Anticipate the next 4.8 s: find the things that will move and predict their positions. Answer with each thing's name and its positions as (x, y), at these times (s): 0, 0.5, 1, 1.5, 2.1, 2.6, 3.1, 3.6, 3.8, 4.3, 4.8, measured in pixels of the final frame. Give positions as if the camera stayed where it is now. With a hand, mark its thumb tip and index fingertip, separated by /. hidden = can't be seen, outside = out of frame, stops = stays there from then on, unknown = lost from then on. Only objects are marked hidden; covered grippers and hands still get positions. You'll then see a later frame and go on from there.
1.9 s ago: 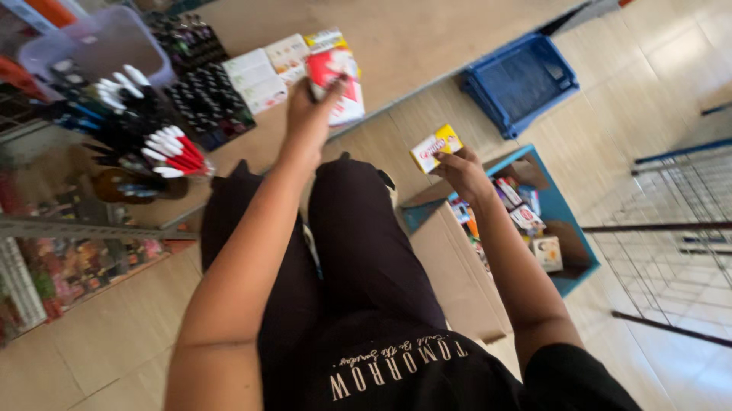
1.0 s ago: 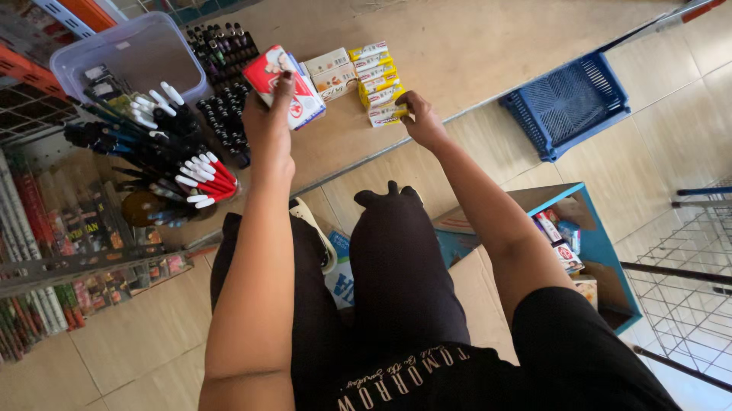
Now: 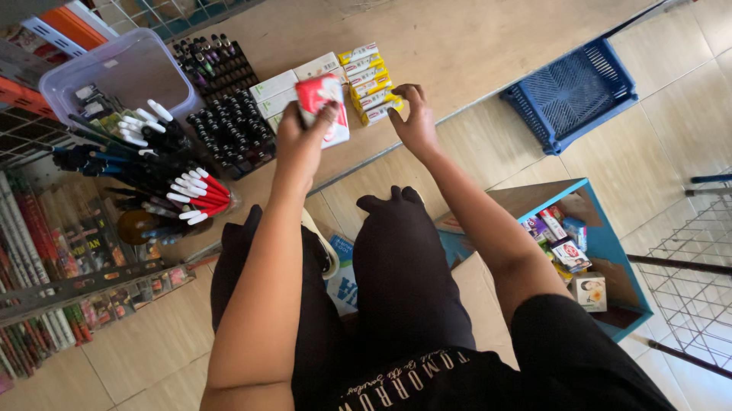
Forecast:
yellow and white soap bar: (383, 110) (399, 102) stops
red and white Nuvo soap bar: (323, 110) (400, 159) (447, 102) (421, 90) (445, 81) stops
red Lifebuoy soap bar: (375, 104) (414, 95) (445, 89) (418, 77) (442, 67) stops
red and white soap bar: hidden hidden hidden hidden hidden hidden (553, 209) (553, 209) (553, 209) (561, 211) (509, 212)
left hand: (334, 105)/(323, 102) (394, 172)/(386, 142) (411, 167)/(391, 145) (410, 167)/(389, 152) (414, 169)/(394, 152) (434, 169)/(427, 151) (519, 250)/(515, 234) (505, 245)/(499, 234) (512, 243)/(505, 233) (518, 239)/(511, 227) (511, 209)/(499, 201)
right hand: (390, 113)/(395, 90) (405, 170)/(396, 130) (448, 113)/(457, 87) (429, 99)/(428, 73) (441, 115)/(447, 68) (558, 270)/(577, 257) (535, 275)/(552, 261) (542, 221)/(546, 214) (539, 211)/(544, 207) (552, 220)/(563, 215) (500, 234)/(509, 226)

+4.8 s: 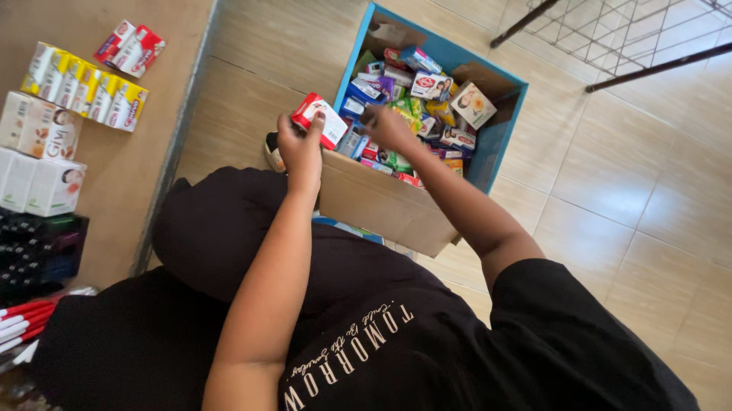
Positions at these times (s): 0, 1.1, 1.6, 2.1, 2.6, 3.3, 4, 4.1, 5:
red and white soap bar: (320, 120) (315, 117) (317, 116) (312, 116) (324, 112) (282, 115) (289, 121) (290, 119) (345, 157)
red Lifebuoy soap bar: hidden hidden hidden (370, 112) (366, 91) (309, 113) (317, 121) (318, 122) (358, 145)
red and white Nuvo soap bar: hidden hidden hidden hidden hidden hidden (369, 119) (386, 111) (377, 138)
left hand: (321, 116)/(308, 116) (314, 110)/(305, 112) (315, 109)/(307, 111) (311, 108)/(302, 110) (310, 108)/(312, 102) (302, 105)/(292, 104) (309, 112)/(299, 108) (310, 112)/(301, 108) outside
right hand: (357, 133)/(361, 118) (386, 89)/(397, 69) (350, 128)/(351, 109) (390, 110)/(383, 105) (388, 110)/(389, 91) (362, 127)/(362, 115) (373, 108)/(370, 102) (395, 103)/(387, 101) (382, 127)/(350, 132)

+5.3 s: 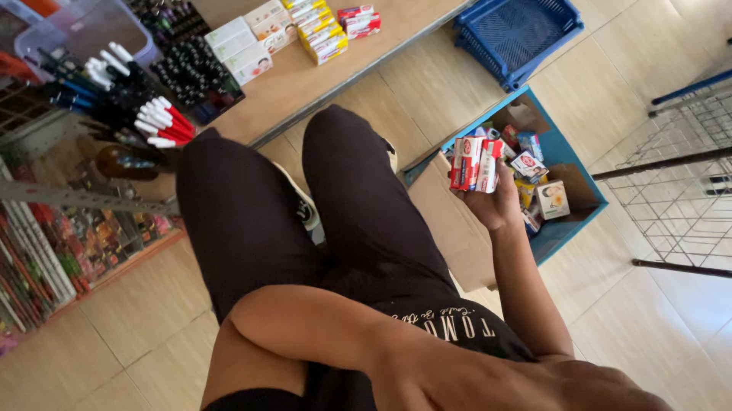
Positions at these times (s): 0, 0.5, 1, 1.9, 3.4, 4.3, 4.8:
red and white soap bar: (459, 164) (463, 162) (437, 122) (361, 93) hidden (364, 37) (361, 48)
red Lifebuoy soap bar: (471, 163) (469, 163) (438, 121) (365, 109) (373, 56) (369, 47) (366, 56)
red and white Nuvo soap bar: (489, 166) (487, 166) (461, 121) (376, 79) (378, 66) (373, 58) (372, 65)
left hand: outside outside (403, 118)/(400, 100) (325, 96)/(359, 77) (300, 113)/(304, 99) (305, 106)/(316, 97) (305, 105)/(316, 99)
right hand: (503, 158)/(475, 149) (503, 158)/(470, 149) (472, 109)/(448, 98) (397, 81)/(417, 66) (381, 75)/(370, 39) (373, 77)/(373, 18) (374, 84)/(354, 31)

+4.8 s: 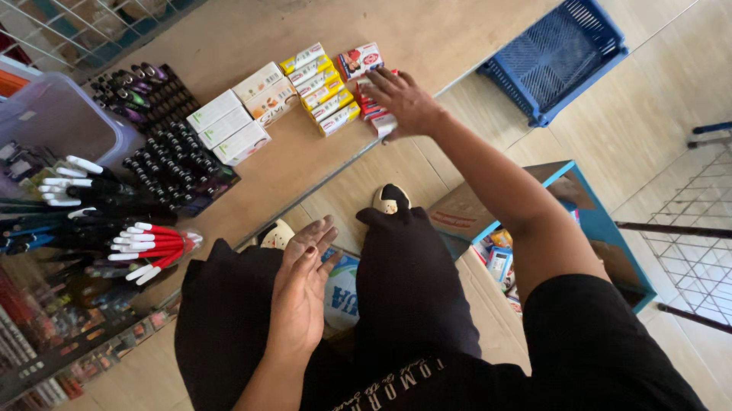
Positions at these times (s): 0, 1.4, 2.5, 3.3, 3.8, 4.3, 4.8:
yellow and white soap bar: (339, 119) (339, 119) (339, 119) (339, 119) (339, 119) (347, 133) (335, 114)
red Lifebuoy soap bar: (359, 60) (359, 60) (396, 120) (378, 114) (376, 117) (376, 109) (376, 108)
red and white soap bar: (371, 100) (362, 82) stops
red Lifebuoy soap bar: (376, 112) (368, 93) stops
red and white Nuvo soap bar: (384, 124) (375, 99) stops
left hand: (310, 251)/(322, 224) (307, 243)/(322, 224) (301, 245)/(312, 226) (299, 244)/(313, 226) (352, 203)/(336, 183) (338, 150)/(338, 134) (329, 134)/(331, 117)
right hand: (386, 144)/(362, 86) (381, 127)/(367, 54) (401, 131)/(398, 113) (384, 123)/(376, 79) (383, 123)/(373, 80) (385, 121)/(371, 74) (383, 118)/(369, 72)

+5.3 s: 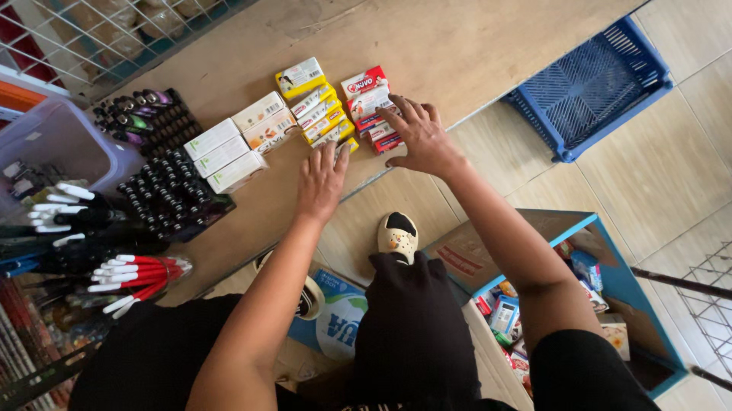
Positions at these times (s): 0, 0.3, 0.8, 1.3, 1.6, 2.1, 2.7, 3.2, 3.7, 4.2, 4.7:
red and white Nuvo soap bar: (366, 89) (366, 89) (362, 101) (355, 105) (350, 104) (360, 99) (360, 80) (356, 73) (346, 82) stops
red Lifebuoy soap bar: (388, 143) (391, 143) (391, 143) (391, 143) (391, 143) (391, 143) (375, 124) (372, 121) (376, 127) stops
red and white soap bar: (369, 108) (369, 108) (369, 108) (369, 108) (369, 108) (369, 108) (364, 91) (360, 85) (352, 93) stops
red Lifebuoy soap bar: (372, 121) (372, 121) (372, 121) (372, 121) (372, 121) (372, 121) (368, 102) (363, 98) (358, 105) stops
red and white Nuvo soap bar: (381, 131) (381, 131) (381, 131) (381, 131) (381, 131) (381, 131) (371, 113) (366, 111) (363, 117) stops
left hand: (337, 166)/(344, 143) (366, 179)/(373, 153) (395, 199)/(395, 159) (399, 196)/(395, 154) (396, 194)/(395, 155) (369, 154)/(361, 122) (368, 143)/(345, 75) (370, 142)/(344, 67) (374, 150)/(338, 63) (369, 142)/(340, 85) (276, 75)/(267, 43)
right hand: (391, 168)/(377, 108) (368, 107)/(363, 65) (369, 112)/(361, 83) (364, 120)/(351, 88) (356, 108)/(350, 85) (406, 165)/(406, 80) (379, 137)/(379, 87) (377, 143)/(374, 81) (381, 126)/(395, 71) (383, 92)/(380, 73) (366, 149)/(375, 101)

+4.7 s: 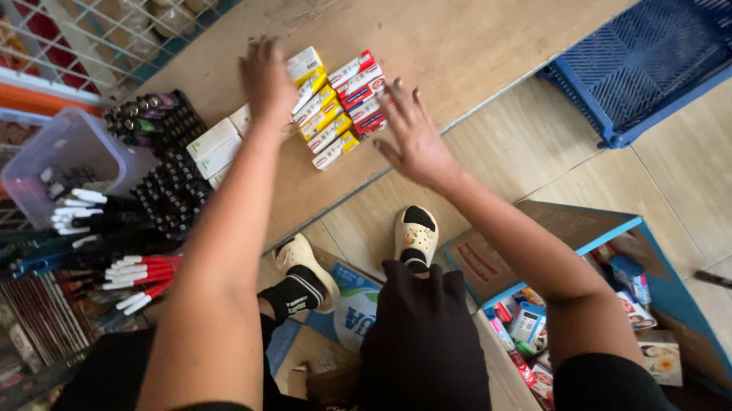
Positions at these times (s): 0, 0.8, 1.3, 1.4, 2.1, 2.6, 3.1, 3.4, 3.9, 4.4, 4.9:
yellow and white soap bar: (335, 151) (335, 151) (335, 151) (335, 151) (327, 151) (325, 149) (327, 150) (327, 154) (323, 144) stops
left hand: (286, 66)/(274, 32) (293, 79)/(284, 58) (293, 80)/(284, 59) (298, 80)/(286, 59) (294, 78)/(282, 60) (295, 82)/(283, 67) (282, 93)/(264, 71) (347, 195)/(342, 179) (341, 158)/(332, 151) (338, 159)/(332, 153) (310, 152)/(295, 146)
right hand: (375, 144)/(381, 92) (380, 192)/(364, 161) (359, 191)/(341, 163) (357, 185)/(334, 157) (341, 155)/(323, 132) (339, 151)/(322, 129) (341, 147)/(325, 123) (352, 158)/(330, 139) (377, 146)/(373, 120) (366, 139)/(363, 104) (365, 135)/(373, 94)

